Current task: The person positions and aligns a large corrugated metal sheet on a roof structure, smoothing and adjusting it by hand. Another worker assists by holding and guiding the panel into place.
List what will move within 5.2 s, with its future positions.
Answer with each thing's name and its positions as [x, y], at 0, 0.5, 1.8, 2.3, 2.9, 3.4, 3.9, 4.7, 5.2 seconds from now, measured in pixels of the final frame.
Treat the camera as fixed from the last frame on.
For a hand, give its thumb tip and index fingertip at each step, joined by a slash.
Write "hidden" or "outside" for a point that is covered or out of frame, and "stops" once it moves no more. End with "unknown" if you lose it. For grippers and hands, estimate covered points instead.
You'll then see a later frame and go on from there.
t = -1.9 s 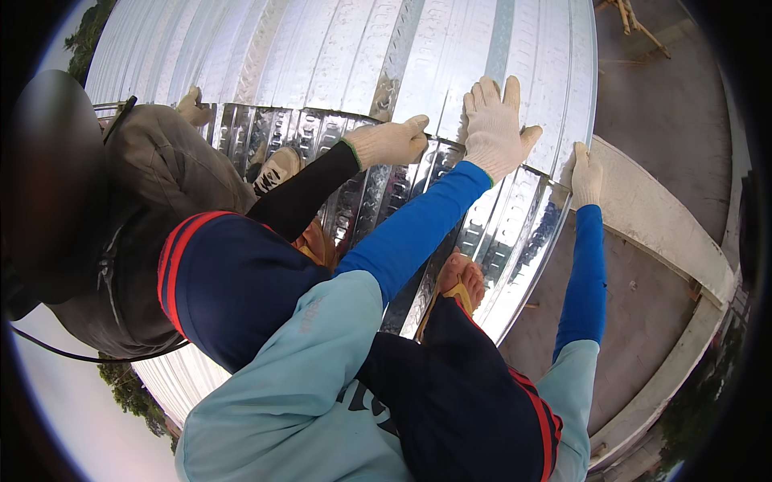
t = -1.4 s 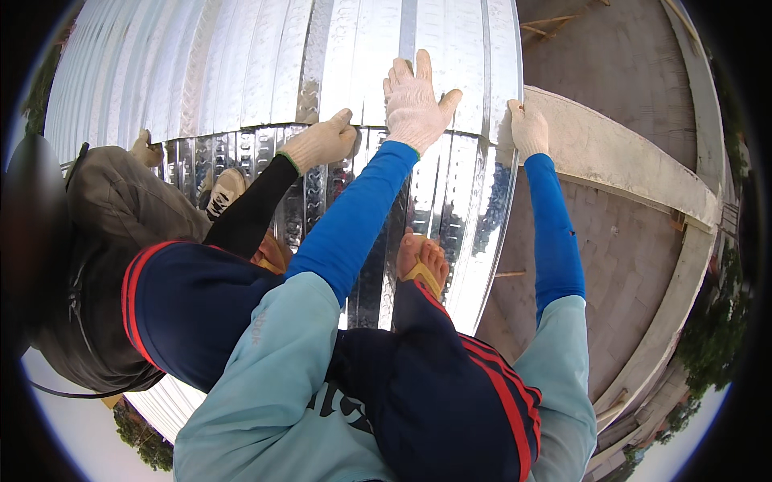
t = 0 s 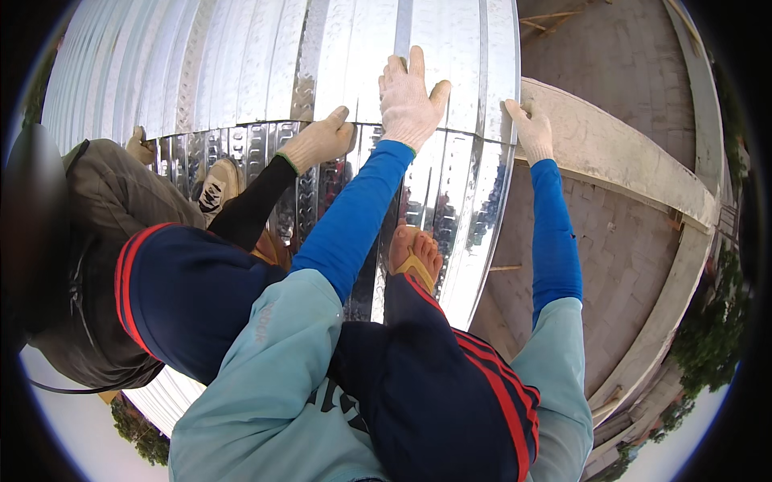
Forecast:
corrugated metal sheet: [344, 54] [339, 56] [358, 62] [354, 48] [361, 55] [362, 52] [361, 56] [417, 7] outside
left hand: [444, 86]/[413, 50] [444, 84]/[414, 49] [450, 90]/[405, 61] [446, 89]/[404, 60] [449, 93]/[406, 57] [463, 99]/[415, 56] [464, 106]/[419, 56] [452, 98]/[414, 43] [480, 114]/[494, 95]
right hand: [507, 102]/[517, 108] [513, 100]/[519, 108] [510, 113]/[518, 115] [512, 110]/[520, 107] [510, 117]/[530, 106] [509, 119]/[522, 130] [507, 126]/[526, 135] [490, 157]/[493, 165] [508, 144]/[495, 161]

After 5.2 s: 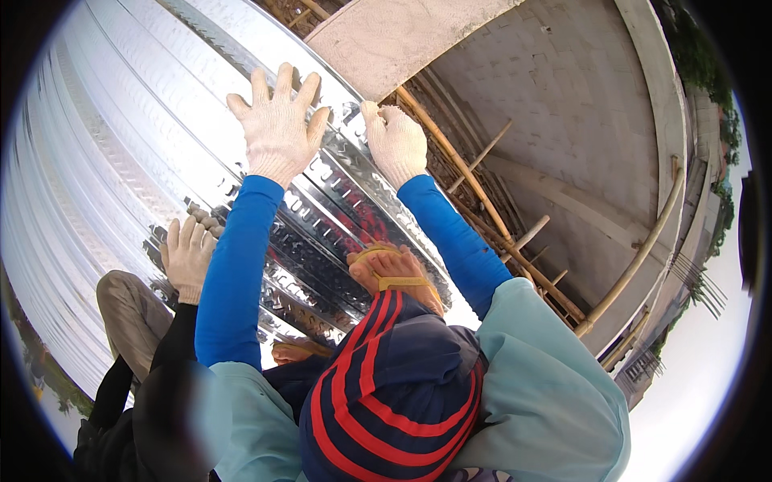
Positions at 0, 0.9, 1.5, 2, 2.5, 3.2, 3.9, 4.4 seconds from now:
corrugated metal sheet: [169, 102] [186, 142] [190, 137] [208, 143] [215, 152] [189, 148] [196, 134] [186, 110]
left hand: [315, 110]/[308, 80] [314, 107]/[314, 82] [325, 118]/[321, 87] [326, 115]/[314, 80] [342, 128]/[322, 98] [186, 145]/[137, 161] [161, 178]/[131, 198] [159, 192]/[132, 203]
right hand: [365, 103]/[376, 120] [382, 88]/[382, 114] [398, 105]/[395, 120] [279, 36]/[294, 12] [285, 42]/[306, 18] [298, 42]/[309, 17] [329, 38]/[341, 34] [311, 49]/[324, 43]

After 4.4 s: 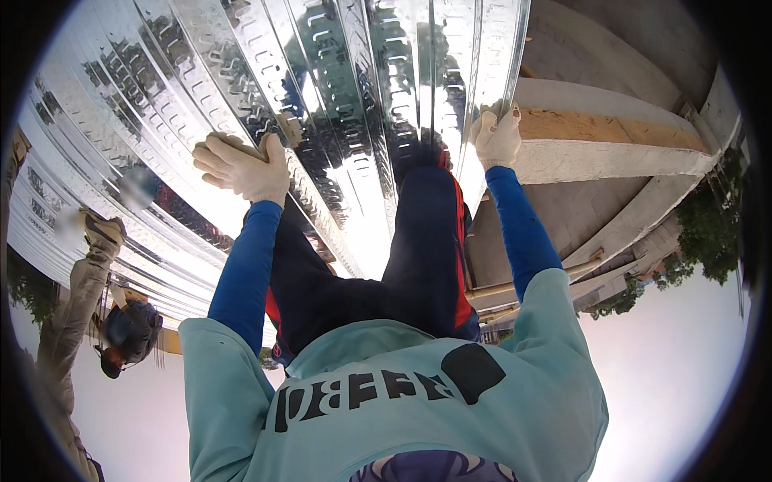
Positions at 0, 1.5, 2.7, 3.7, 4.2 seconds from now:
corrugated metal sheet: [344, 54] [186, 58] [125, 246] [126, 232] [104, 184]
left hand: [268, 134]/[224, 138] [191, 192]/[158, 210] [195, 233]/[186, 240] [183, 224]/[172, 229] [179, 221]/[176, 219]
right hand: [491, 110]/[498, 103] [510, 65]/[501, 74] [175, 230]/[169, 233] [180, 229]/[174, 230] [183, 230]/[171, 227]

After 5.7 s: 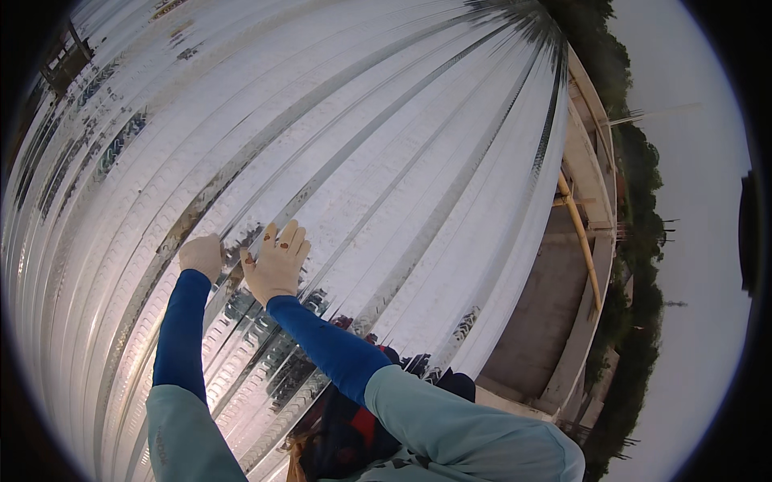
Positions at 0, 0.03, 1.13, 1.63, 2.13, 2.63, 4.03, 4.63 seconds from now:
corrugated metal sheet: [416, 205] [419, 208] [427, 192] [399, 239] [383, 260] [381, 271] stops
left hand: [219, 252]/[214, 251] [219, 251]/[213, 251] [218, 244]/[209, 245] [221, 239]/[209, 240] [222, 236]/[206, 239] [213, 241]/[197, 239] [216, 234]/[202, 231] [210, 240]/[196, 238]
right hand: [249, 252]/[277, 225] [249, 253]/[276, 226] [267, 271]/[281, 235] [270, 272]/[284, 236] [268, 267]/[288, 235] [264, 266]/[288, 238] [264, 256]/[294, 232] [265, 262]/[291, 237]

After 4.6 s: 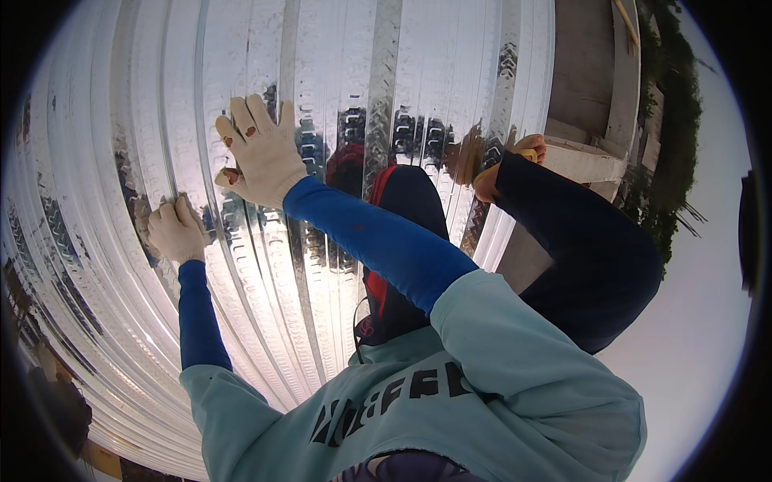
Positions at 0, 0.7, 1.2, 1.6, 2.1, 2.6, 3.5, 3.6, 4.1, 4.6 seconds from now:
corrugated metal sheet: [368, 66] [357, 8] outside outside outside outside outside outside [298, 6] [345, 1]
left hand: [181, 197]/[172, 208] [187, 190]/[181, 200] stops
right hand: [227, 173]/[229, 126] [231, 166]/[232, 114] [230, 164]/[230, 112] [231, 165]/[230, 115] [232, 164]/[233, 114] stops

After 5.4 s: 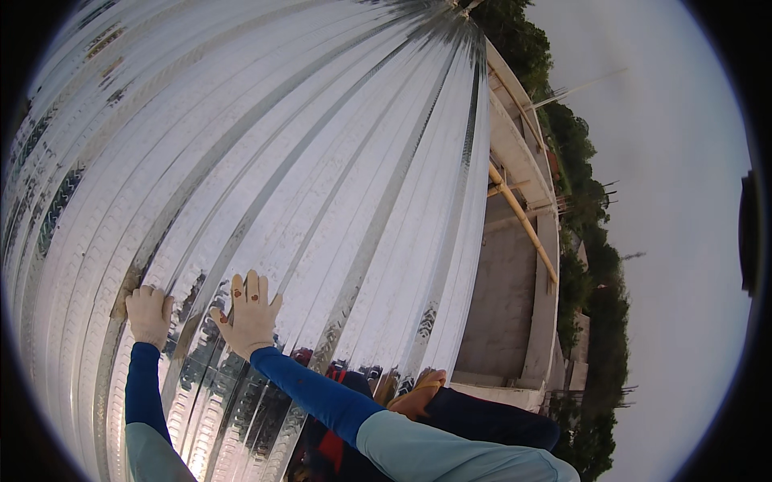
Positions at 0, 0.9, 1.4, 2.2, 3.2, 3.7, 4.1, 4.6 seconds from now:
corrugated metal sheet: [344, 235] [318, 235] [309, 251] [291, 276] [276, 278] [310, 287] [336, 316] [372, 332]
left hand: [168, 299]/[160, 300] [173, 297]/[163, 298] [175, 292]/[165, 293] [150, 353]/[127, 340] [154, 345]/[137, 333] [145, 345]/[127, 330] [136, 336]/[117, 320] [130, 324]/[114, 306]
right hand: [219, 308]/[239, 277] [223, 309]/[243, 277] [227, 302]/[244, 275] [225, 300]/[243, 271] [230, 295]/[249, 271] [220, 301]/[242, 274] [219, 340]/[237, 303] [246, 354]/[249, 335]

